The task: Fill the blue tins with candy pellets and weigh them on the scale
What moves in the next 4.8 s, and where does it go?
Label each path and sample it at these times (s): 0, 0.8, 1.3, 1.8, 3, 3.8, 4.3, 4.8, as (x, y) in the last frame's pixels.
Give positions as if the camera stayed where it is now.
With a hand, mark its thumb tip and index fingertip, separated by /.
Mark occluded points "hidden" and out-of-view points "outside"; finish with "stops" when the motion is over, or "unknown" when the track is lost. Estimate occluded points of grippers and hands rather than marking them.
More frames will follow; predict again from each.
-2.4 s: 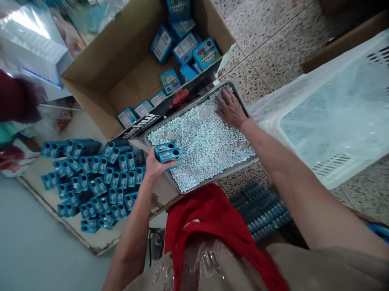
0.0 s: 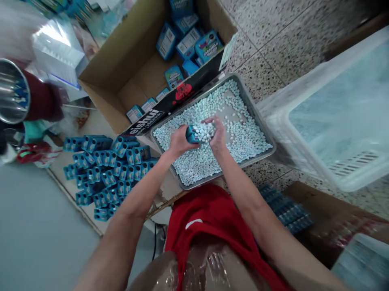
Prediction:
pair of blue candy tins: (193, 134) (189, 142) (183, 139) (173, 131) (188, 137) (179, 146) (176, 142) (181, 144)
left hand: (198, 146)/(190, 130) (194, 149)/(183, 136) (189, 149)/(177, 135) (176, 141)/(169, 128) (196, 142)/(184, 130) (190, 155)/(174, 143) (187, 149)/(170, 139) (191, 153)/(176, 142)
right hand: (213, 115)/(204, 123) (207, 114)/(196, 126) (213, 128)/(205, 128) (191, 112)/(194, 106) (203, 111)/(194, 123) (192, 128)/(197, 124) (202, 129)/(189, 134) (208, 137)/(208, 136)

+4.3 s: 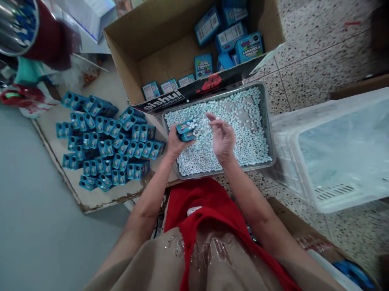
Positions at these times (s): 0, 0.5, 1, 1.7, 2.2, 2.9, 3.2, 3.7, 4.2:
pair of blue candy tins: (187, 131) (192, 134) (192, 142) (95, 89) (103, 93) stops
blue candy tin: (208, 26) (208, 26) (208, 26) (208, 26) (203, 27) (167, 7) (169, 63) (188, 108) (195, 130)
blue candy tin: outside outside outside outside outside (208, 30) (207, 70) (215, 121) (213, 130)
left hand: (196, 140)/(182, 126) (199, 145)/(186, 130) (191, 157)/(182, 130) (100, 88)/(81, 81) (193, 45)/(195, 16) (169, 17)/outside (157, 42)/(158, 50) (183, 104)/(181, 109) (202, 135)/(195, 140)
right hand: (223, 123)/(207, 126) (222, 134)/(220, 134) (184, 154)/(190, 140) (183, 75)/(184, 69) outside (210, 39)/(217, 14) (206, 77)/(216, 59) (210, 126)/(223, 118) (205, 134)/(217, 125)

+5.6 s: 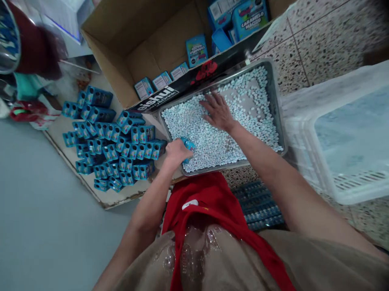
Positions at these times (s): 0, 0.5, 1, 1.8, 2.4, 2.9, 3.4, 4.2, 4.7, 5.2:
blue candy tin: (187, 147) (198, 139) (205, 142) (181, 129) (214, 130) (201, 134) (200, 134) (183, 136) (184, 139) (187, 139)
blue candy tin: (188, 143) (200, 131) (205, 134) (180, 120) (209, 121) (199, 125) (197, 124) (180, 128) (181, 131) (185, 131)
left hand: (189, 155)/(183, 149) (204, 144)/(194, 132) (212, 141)/(205, 126) (186, 136)/(179, 118) (221, 137)/(208, 124) (202, 136)/(195, 121) (206, 138)/(198, 120) (189, 141)/(179, 126) (187, 143)/(180, 130) (191, 141)/(182, 127)
right hand: (202, 116)/(201, 103) (207, 114)/(201, 121) (238, 113)/(218, 119) (234, 134)/(239, 125) unknown

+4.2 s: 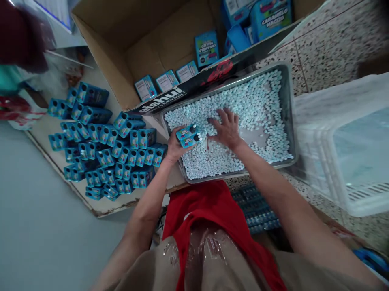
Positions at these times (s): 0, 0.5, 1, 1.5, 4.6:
blue candy tin: (190, 141) (193, 141) (199, 139) (190, 143) (83, 189)
blue candy tin: (187, 132) (191, 132) (198, 130) (185, 135) (76, 192)
blue candy tin: (207, 49) (207, 49) (207, 49) (207, 49) (202, 64)
left hand: (196, 146)/(185, 129) (193, 147)/(186, 134) (199, 146)/(189, 130) (192, 150)/(180, 135) (76, 108)/(70, 98)
right hand: (204, 137)/(209, 122) (209, 132)/(205, 132) (225, 127)/(223, 122) (197, 129)/(203, 126) (188, 65)/(197, 51)

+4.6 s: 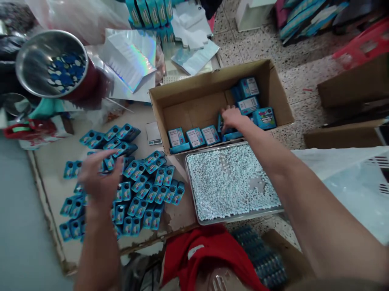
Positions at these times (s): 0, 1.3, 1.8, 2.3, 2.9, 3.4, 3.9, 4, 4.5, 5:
blue candy tin: (221, 124) (242, 169) (219, 175) (205, 204) (190, 209) (211, 188) (221, 173) (226, 173) (233, 174) (229, 175)
blue candy tin: (177, 137) (200, 158) (209, 178) (198, 209) (186, 215) (206, 192) (213, 175) (218, 176) (228, 178) (224, 179)
left hand: (143, 147)/(142, 140) (203, 158)/(201, 141) (207, 155)/(207, 164) (211, 217)/(198, 200) (198, 220)/(184, 208) (213, 200)/(205, 189) (219, 180)/(217, 171) (220, 179)/(219, 171) (239, 186)/(232, 170) (229, 183)/(227, 170)
right hand: (213, 123)/(221, 118) (241, 181)/(247, 170) (216, 194)/(226, 173) (212, 214)/(211, 198) (219, 184)/(217, 179) (220, 182)/(214, 180) (250, 159)/(253, 150) (245, 160)/(244, 153) (255, 166)/(241, 164) (262, 178)/(238, 174)

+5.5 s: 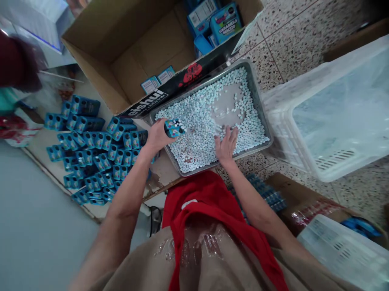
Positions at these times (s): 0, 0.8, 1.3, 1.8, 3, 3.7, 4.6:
blue candy tin: (173, 125) (199, 119) (194, 123) (184, 133) (182, 133) (178, 130) (182, 131)
blue candy tin: (174, 133) (198, 126) (195, 131) (186, 140) (185, 142) (183, 137) (186, 138)
left hand: (174, 137)/(171, 124) (192, 128)/(199, 115) (199, 134)/(193, 120) (184, 144)/(181, 130) (189, 145)/(178, 131) (186, 142)/(175, 130) (185, 142)/(181, 129)
right hand: (216, 135)/(225, 125) (214, 114)/(202, 112) (219, 115)/(203, 119) (205, 105)/(211, 103) (206, 135)/(198, 135) (200, 127)/(203, 127) (214, 137)/(216, 134)

